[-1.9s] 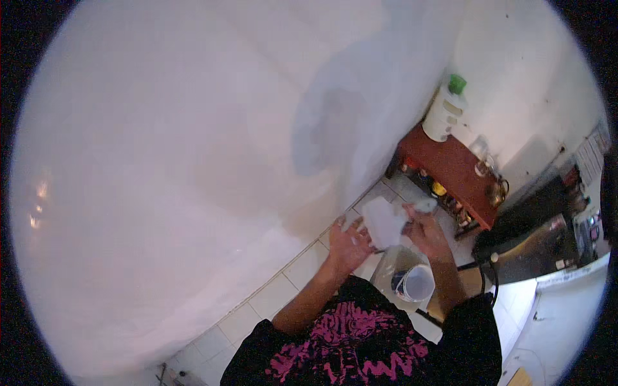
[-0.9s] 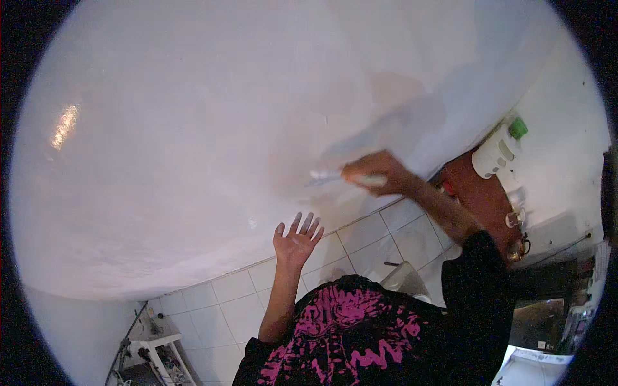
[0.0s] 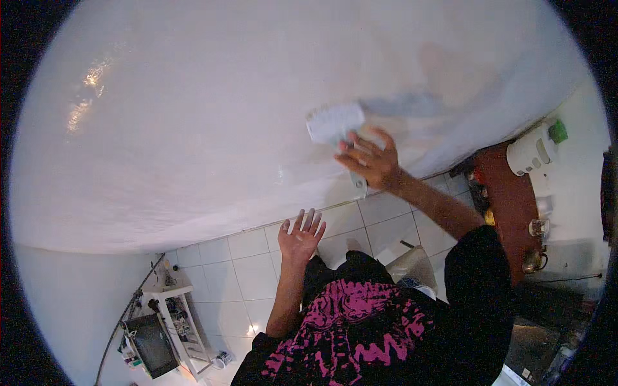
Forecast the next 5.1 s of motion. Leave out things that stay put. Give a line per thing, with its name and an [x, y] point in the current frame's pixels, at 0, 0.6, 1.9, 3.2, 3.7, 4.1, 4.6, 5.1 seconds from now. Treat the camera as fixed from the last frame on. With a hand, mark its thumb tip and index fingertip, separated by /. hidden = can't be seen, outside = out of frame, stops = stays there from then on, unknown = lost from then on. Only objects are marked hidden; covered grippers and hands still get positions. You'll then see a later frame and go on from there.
wide white paintbrush: [343, 137] [356, 107] outside hidden outside [383, 5] hidden hidden
left hand: [289, 220]/[305, 210] [289, 216]/[305, 207] [289, 211]/[306, 200] [288, 214]/[304, 200] [288, 212]/[304, 198] [289, 210]/[306, 196] [300, 205]/[318, 194] [296, 197]/[314, 190]
right hand: [346, 164]/[338, 157] [379, 130]/[361, 120] outside unknown

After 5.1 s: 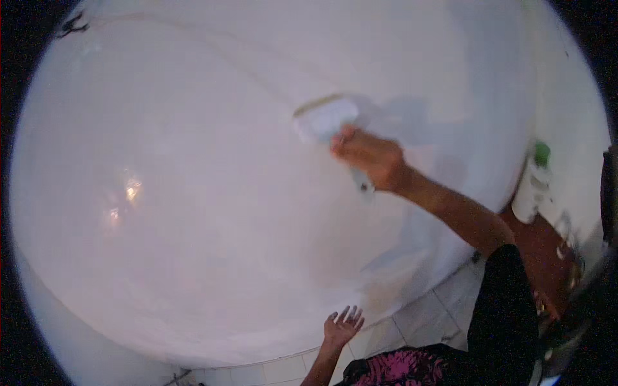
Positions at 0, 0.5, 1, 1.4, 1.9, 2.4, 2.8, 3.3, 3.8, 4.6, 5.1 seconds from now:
wide white paintbrush: [335, 132] [367, 274] [411, 233] [386, 167] [383, 250] [440, 354] [468, 381] [459, 378] hidden hidden hidden
small paint bucket: hidden [465, 378] [465, 378] [465, 378] [465, 378] [465, 378] [465, 378] [465, 378] outside outside [477, 369]
black metal-framed chair with tan backrest: outside outside outside outside outside outside outside outside outside outside [502, 374]
left hand: [336, 312]/[349, 305] [326, 322]/[340, 324] [329, 325]/[341, 327] [318, 330]/[332, 333] [306, 340]/[319, 342] [326, 352]/[339, 353] outside [461, 385]/[458, 378] outside/[461, 384] [449, 385]/[446, 385] [465, 372]/[460, 371]
right hand: [347, 158]/[340, 153] [367, 293]/[360, 284] [417, 229]/[418, 231] [395, 160]/[397, 162] [391, 258]/[396, 256] [452, 356]/[450, 352] [468, 380]/[469, 381] [450, 380]/[455, 379] unknown

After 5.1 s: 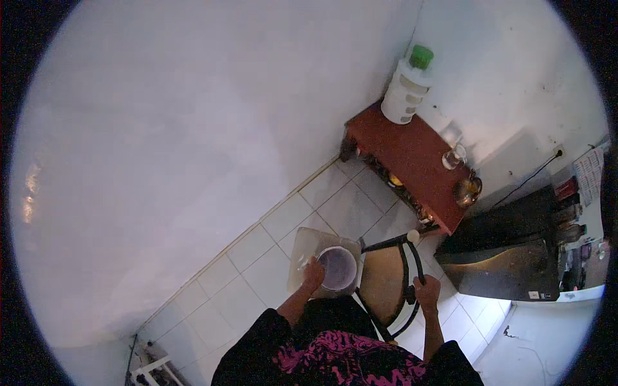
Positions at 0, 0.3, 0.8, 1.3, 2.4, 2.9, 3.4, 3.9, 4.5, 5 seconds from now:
wide white paintbrush: hidden hidden hidden hidden [376, 237] [379, 236] [380, 242] [379, 235] [388, 236] [398, 235]
small paint bucket: [335, 267] [347, 257] [373, 241] [378, 247] [379, 231] stops
black metal-framed chair with tan backrest: [367, 276] [379, 265] [396, 257] [406, 264] [406, 253] stops
left hand: [323, 269]/[319, 268] [335, 257]/[332, 252] [365, 238]/[363, 235] [374, 243]/[370, 240] [382, 241]/[373, 238] [306, 285]/[301, 282] [276, 328]/[272, 328] [261, 324]/[256, 323] [247, 318]/[247, 312] [252, 292]/[253, 289]
right hand: [418, 280]/[420, 286] [429, 274]/[433, 276] [451, 270]/[455, 275] [460, 277]/[465, 276] [372, 247]/[373, 239] [378, 230]/[381, 232] [376, 238]/[381, 237] [374, 229]/[376, 229] [390, 236]/[393, 234] [407, 240]/[405, 241]

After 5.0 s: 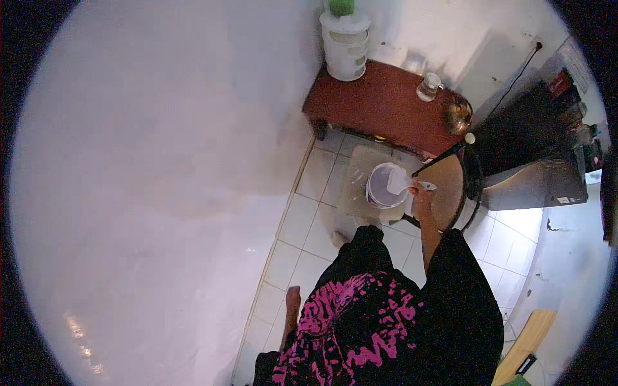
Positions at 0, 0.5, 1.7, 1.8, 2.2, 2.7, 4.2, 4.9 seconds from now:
wide white paintbrush: [406, 181] [423, 181] [85, 261] [77, 269] [67, 275] hidden [143, 263] [91, 249]
left hand: [299, 290]/[299, 286] [390, 182]/[397, 178] [174, 303]/[165, 279] [186, 309]/[178, 287] [208, 312]/[202, 293] [212, 307]/[209, 290] [219, 305]/[217, 291] [221, 307]/[219, 292]
right hand: [416, 182]/[415, 184] [441, 182]/[438, 184] [78, 254]/[77, 249] [79, 266]/[76, 263] [74, 280]/[71, 276] [39, 279]/[37, 279] [154, 261]/[149, 264] [108, 251]/[103, 260]

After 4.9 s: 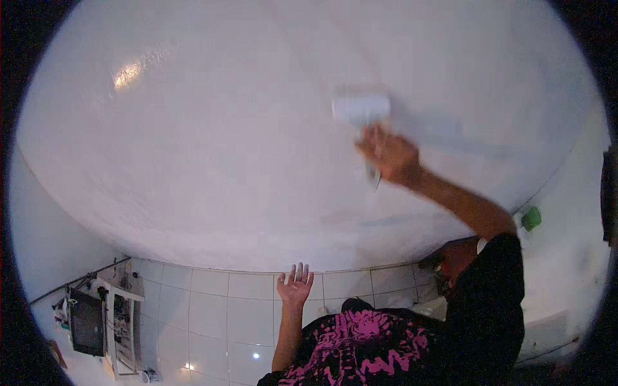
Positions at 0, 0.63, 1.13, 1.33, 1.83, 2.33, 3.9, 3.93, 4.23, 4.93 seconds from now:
wide white paintbrush: [365, 120] [379, 108] [373, 100] [358, 185] outside [357, 51] [433, 328] [428, 327] stops
left hand: [282, 274]/[295, 264] [281, 273]/[294, 263] [282, 274]/[294, 263] [282, 274]/[295, 264] [282, 276]/[293, 265] [284, 284]/[294, 273] [348, 307]/[351, 313] [347, 308]/[349, 314] [332, 317]/[336, 324] [351, 311]/[355, 317]
right hand: [371, 150]/[358, 142] [393, 121]/[389, 111] [374, 134]/[366, 123] [365, 210]/[357, 200] outside [360, 84]/[350, 70] [437, 331]/[434, 331] [435, 328]/[430, 329] [427, 323]/[424, 327] [424, 324]/[425, 327]

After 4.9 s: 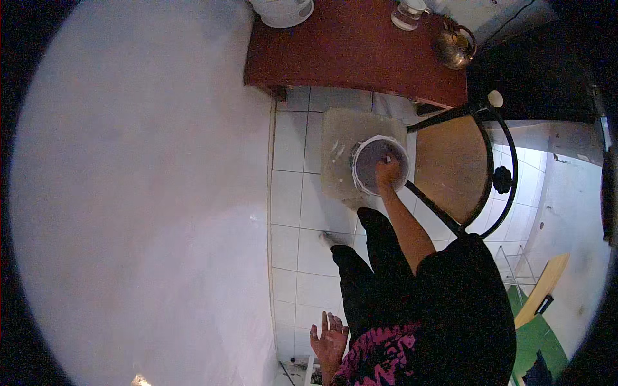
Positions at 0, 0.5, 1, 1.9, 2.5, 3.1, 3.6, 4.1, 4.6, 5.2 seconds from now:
wide white paintbrush: [387, 159] [380, 159] [371, 175] [373, 162] [377, 162] [390, 162] [395, 162] [405, 171] [411, 215] [218, 293]
left hand: [312, 326]/[323, 313] [313, 328]/[323, 314] [313, 327]/[324, 313] [314, 332]/[325, 318] [316, 336]/[324, 322] [315, 345]/[321, 330] [316, 344]/[322, 328] [309, 309]/[319, 293] [327, 223]/[355, 201] [271, 343]/[269, 324]
right hand: [382, 160]/[387, 156] [374, 163]/[374, 156] [372, 175]/[367, 172] [373, 162]/[370, 157] [375, 162]/[374, 154] [387, 160]/[388, 158] [399, 158]/[398, 156] [425, 170]/[422, 165] [442, 224]/[430, 208] [224, 291]/[220, 282]

